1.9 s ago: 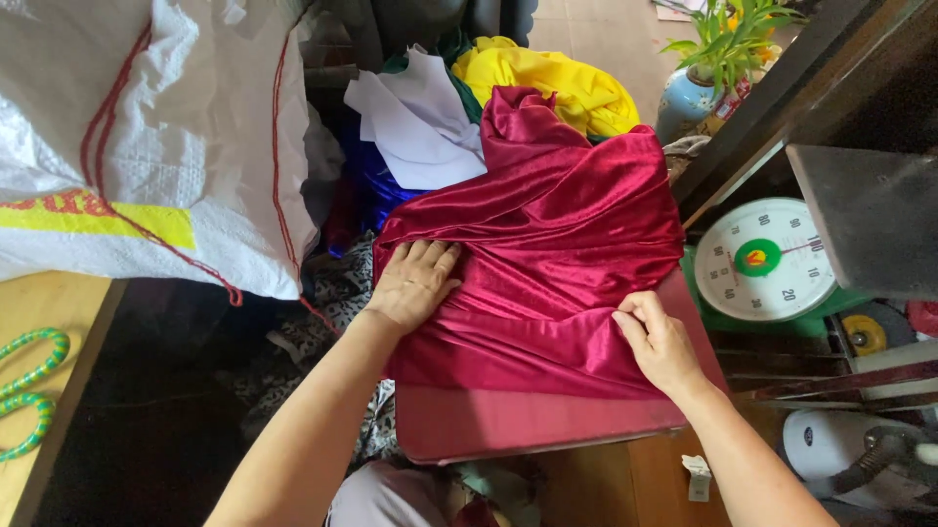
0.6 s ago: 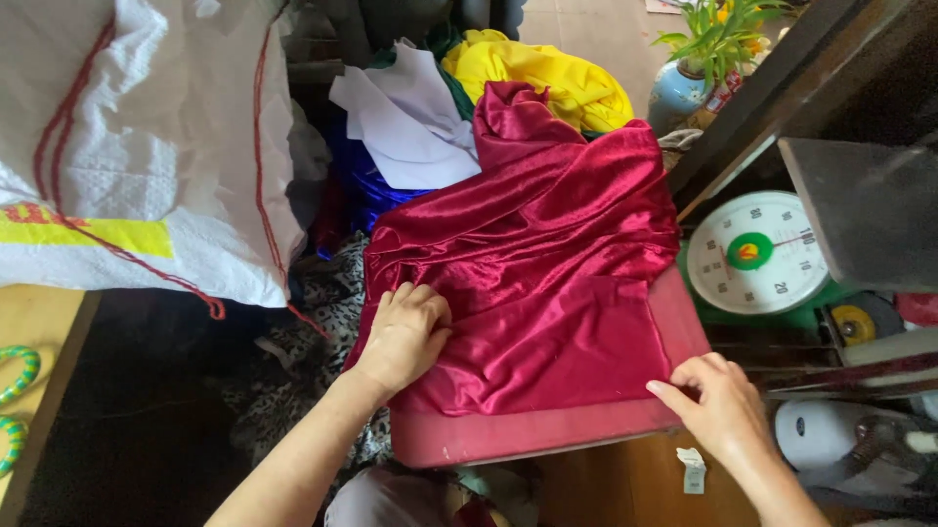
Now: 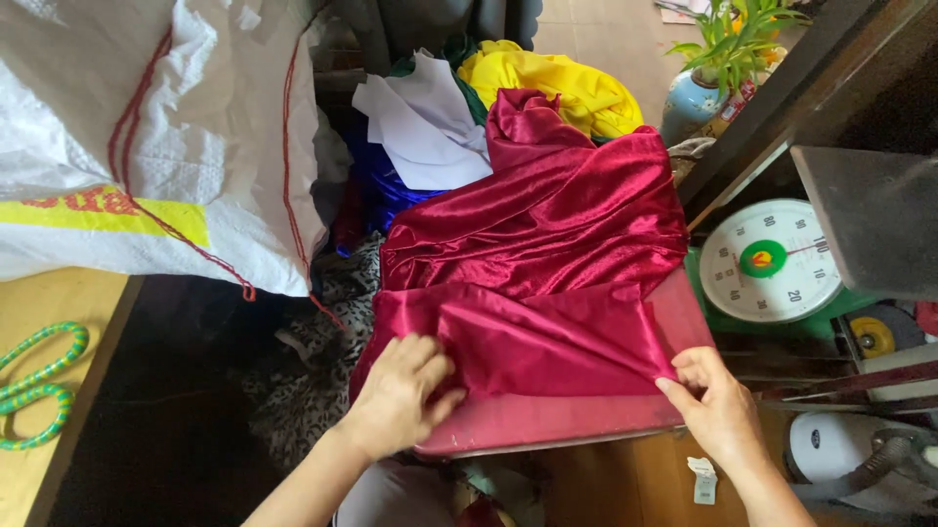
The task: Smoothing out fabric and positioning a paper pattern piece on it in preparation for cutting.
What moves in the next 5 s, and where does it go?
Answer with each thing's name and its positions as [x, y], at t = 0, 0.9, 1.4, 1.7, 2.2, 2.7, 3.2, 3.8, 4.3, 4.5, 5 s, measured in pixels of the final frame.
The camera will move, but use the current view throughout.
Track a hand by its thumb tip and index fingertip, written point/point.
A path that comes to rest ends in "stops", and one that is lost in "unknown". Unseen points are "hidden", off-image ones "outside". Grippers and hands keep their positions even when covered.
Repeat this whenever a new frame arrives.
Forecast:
crimson velvet fabric: [535, 261] [535, 234] [540, 228] [533, 237] [532, 293] [527, 262] [537, 268] [532, 198] [502, 227] [508, 227] [512, 245]
left hand: [462, 393]/[444, 378] [395, 326]/[396, 331] [372, 276]/[379, 266] [358, 318]/[358, 338] [435, 396]/[425, 387] [395, 259]/[390, 248] [490, 246]/[479, 190] [444, 189]/[447, 175] [435, 230]/[428, 218] [511, 393]/[497, 374] [497, 423]/[484, 416]
right hand: [662, 385]/[676, 371] [738, 261]/[738, 251] [731, 194]/[718, 181] [731, 314]/[720, 317] [671, 332]/[658, 321] [634, 200]/[632, 194] [653, 203]/[662, 183] outside [643, 327]/[668, 310] [662, 342]/[675, 350] [648, 354]/[657, 343]

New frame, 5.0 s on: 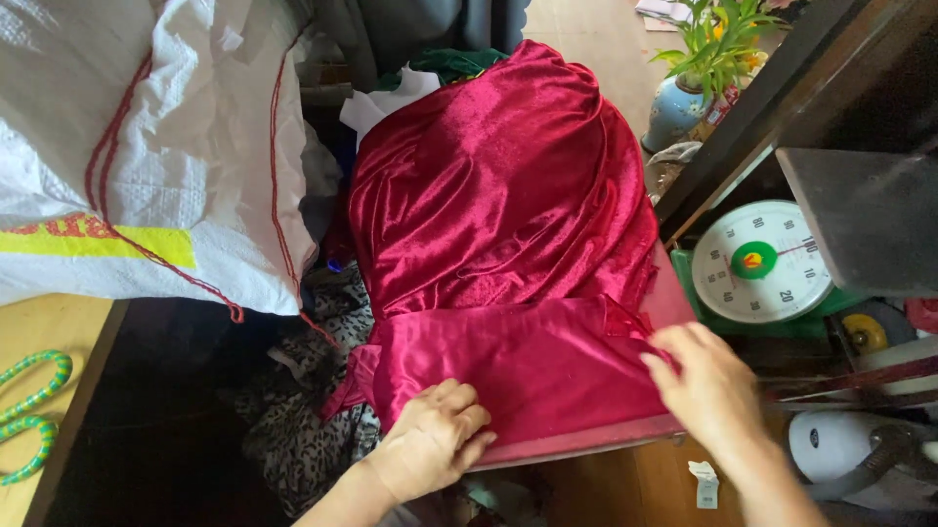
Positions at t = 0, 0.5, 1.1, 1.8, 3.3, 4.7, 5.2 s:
left hand: [497, 438]/[483, 431] [505, 478]/[501, 475] [423, 428]/[412, 420] [422, 459]/[408, 460] [468, 344]/[462, 340] [463, 359]/[456, 354] [415, 381]/[413, 370]
right hand: [645, 361]/[654, 349] [676, 328]/[675, 316] [676, 400]/[689, 411] [683, 397]/[693, 394] [612, 328]/[607, 302] [646, 332]/[652, 318] [654, 333]/[658, 329]

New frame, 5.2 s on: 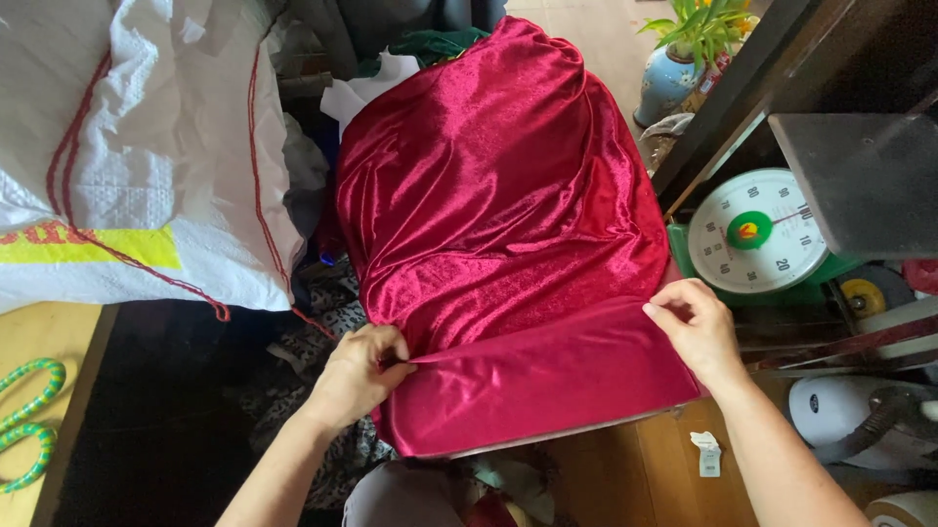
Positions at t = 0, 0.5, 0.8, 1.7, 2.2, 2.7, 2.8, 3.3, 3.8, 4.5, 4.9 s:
left hand: [411, 369]/[408, 358] [419, 354]/[418, 339] [415, 370]/[419, 374] [450, 352]/[448, 341] [457, 339]/[454, 329] [460, 342]/[466, 325] [460, 339]/[467, 320] [476, 349]/[489, 335] [526, 399]/[531, 379] [485, 437]/[471, 371] [392, 421]/[392, 430]
right hand: [648, 309]/[652, 305] [664, 313]/[669, 295] [698, 341]/[689, 331] [659, 301]/[663, 299] [672, 313]/[680, 309] [674, 340]/[653, 316] [674, 333]/[653, 308] [679, 334]/[654, 304] [613, 372]/[616, 319] [568, 353]/[567, 305] [568, 353]/[567, 304]

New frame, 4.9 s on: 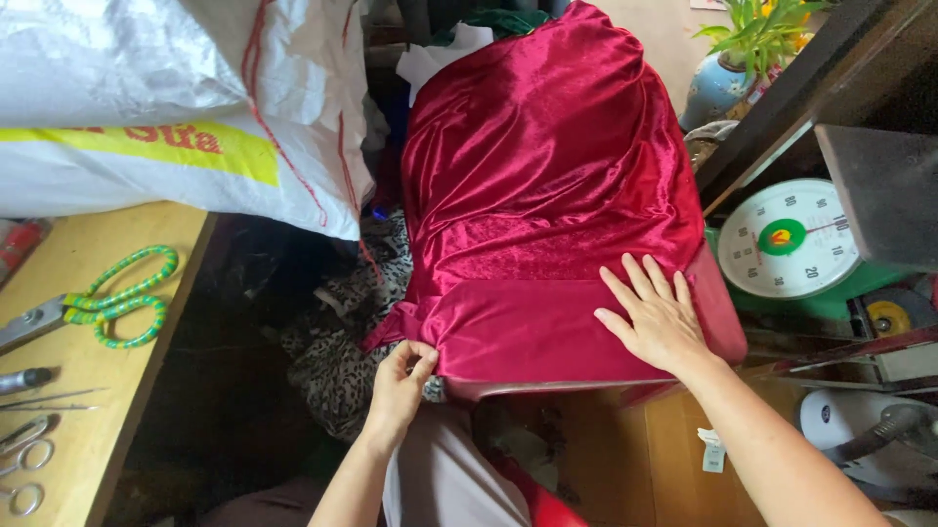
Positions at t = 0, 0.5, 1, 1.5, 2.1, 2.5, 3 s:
left hand: [433, 352]/[434, 359] [414, 315]/[418, 301] [406, 304]/[399, 300] [518, 348]/[528, 308] [516, 324]/[514, 285] [475, 250]/[461, 235] [463, 223]/[456, 218]
right hand: [599, 312]/[603, 269] [600, 313]/[601, 273] [600, 314]/[600, 274] [589, 327]/[598, 276] [620, 327]/[634, 284] [659, 240]/[671, 212] [647, 217]/[651, 202]

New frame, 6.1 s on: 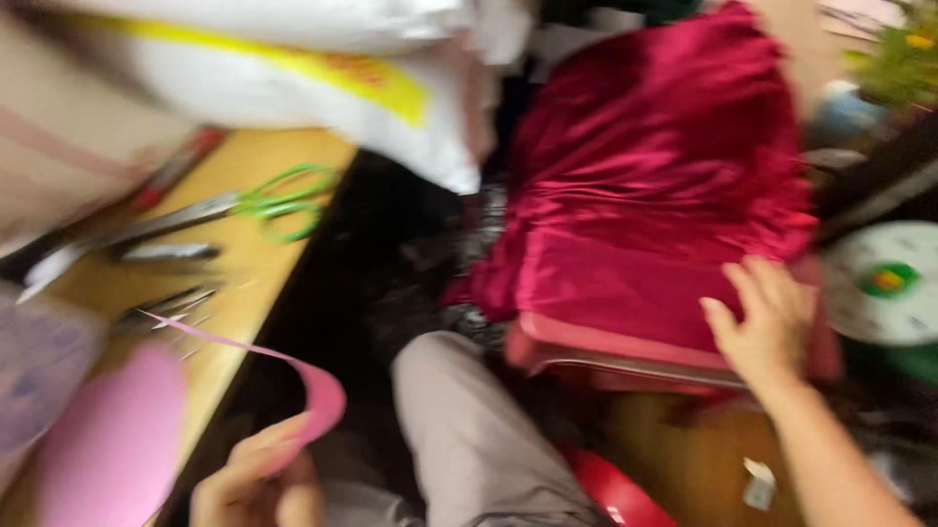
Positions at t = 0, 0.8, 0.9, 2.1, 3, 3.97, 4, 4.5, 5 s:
pink paper pattern piece: [311, 388] [801, 208] [787, 208] [734, 168] stops
left hand: [297, 473]/[300, 495] [633, 297]/[636, 303] [623, 299]/[629, 303] [551, 309]/[551, 300] [546, 314]/[546, 310] [559, 304]/[556, 311] [559, 305]/[556, 312] [559, 312]/[556, 317] [553, 314]/[554, 320]
right hand: [708, 304]/[725, 273] [817, 298]/[802, 280] [782, 313]/[796, 281] [789, 350]/[796, 335] [794, 355]/[803, 352] [816, 361]/[819, 356] [818, 361]/[820, 357] [801, 363]/[804, 369] [804, 353]/[807, 358]

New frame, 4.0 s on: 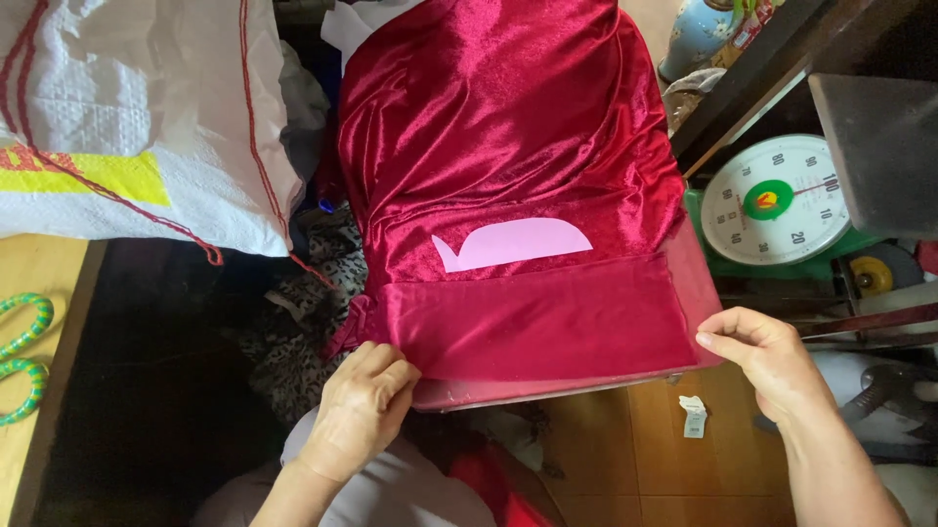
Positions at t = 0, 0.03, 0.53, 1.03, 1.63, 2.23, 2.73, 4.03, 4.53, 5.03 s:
crimson velvet fabric: [516, 187] [516, 187] [514, 187] [514, 186] [511, 195] [514, 208] [513, 202] [512, 177] stops
left hand: [413, 373]/[413, 382] [413, 375]/[413, 384] [416, 382]/[414, 388] [411, 384]/[413, 392] [399, 400]/[402, 408] [402, 447]/[413, 440] [402, 285]/[397, 273] [505, 323]/[493, 299] [547, 385]/[543, 371] [416, 291]/[413, 286]
right hand: [700, 340]/[702, 334] [702, 339]/[703, 335] [687, 345]/[691, 351] [689, 333]/[692, 337] [715, 353]/[720, 360] [712, 377]/[716, 388] [705, 363]/[709, 372] [655, 227]/[663, 230] [659, 240]/[669, 236] [634, 343]/[638, 337]

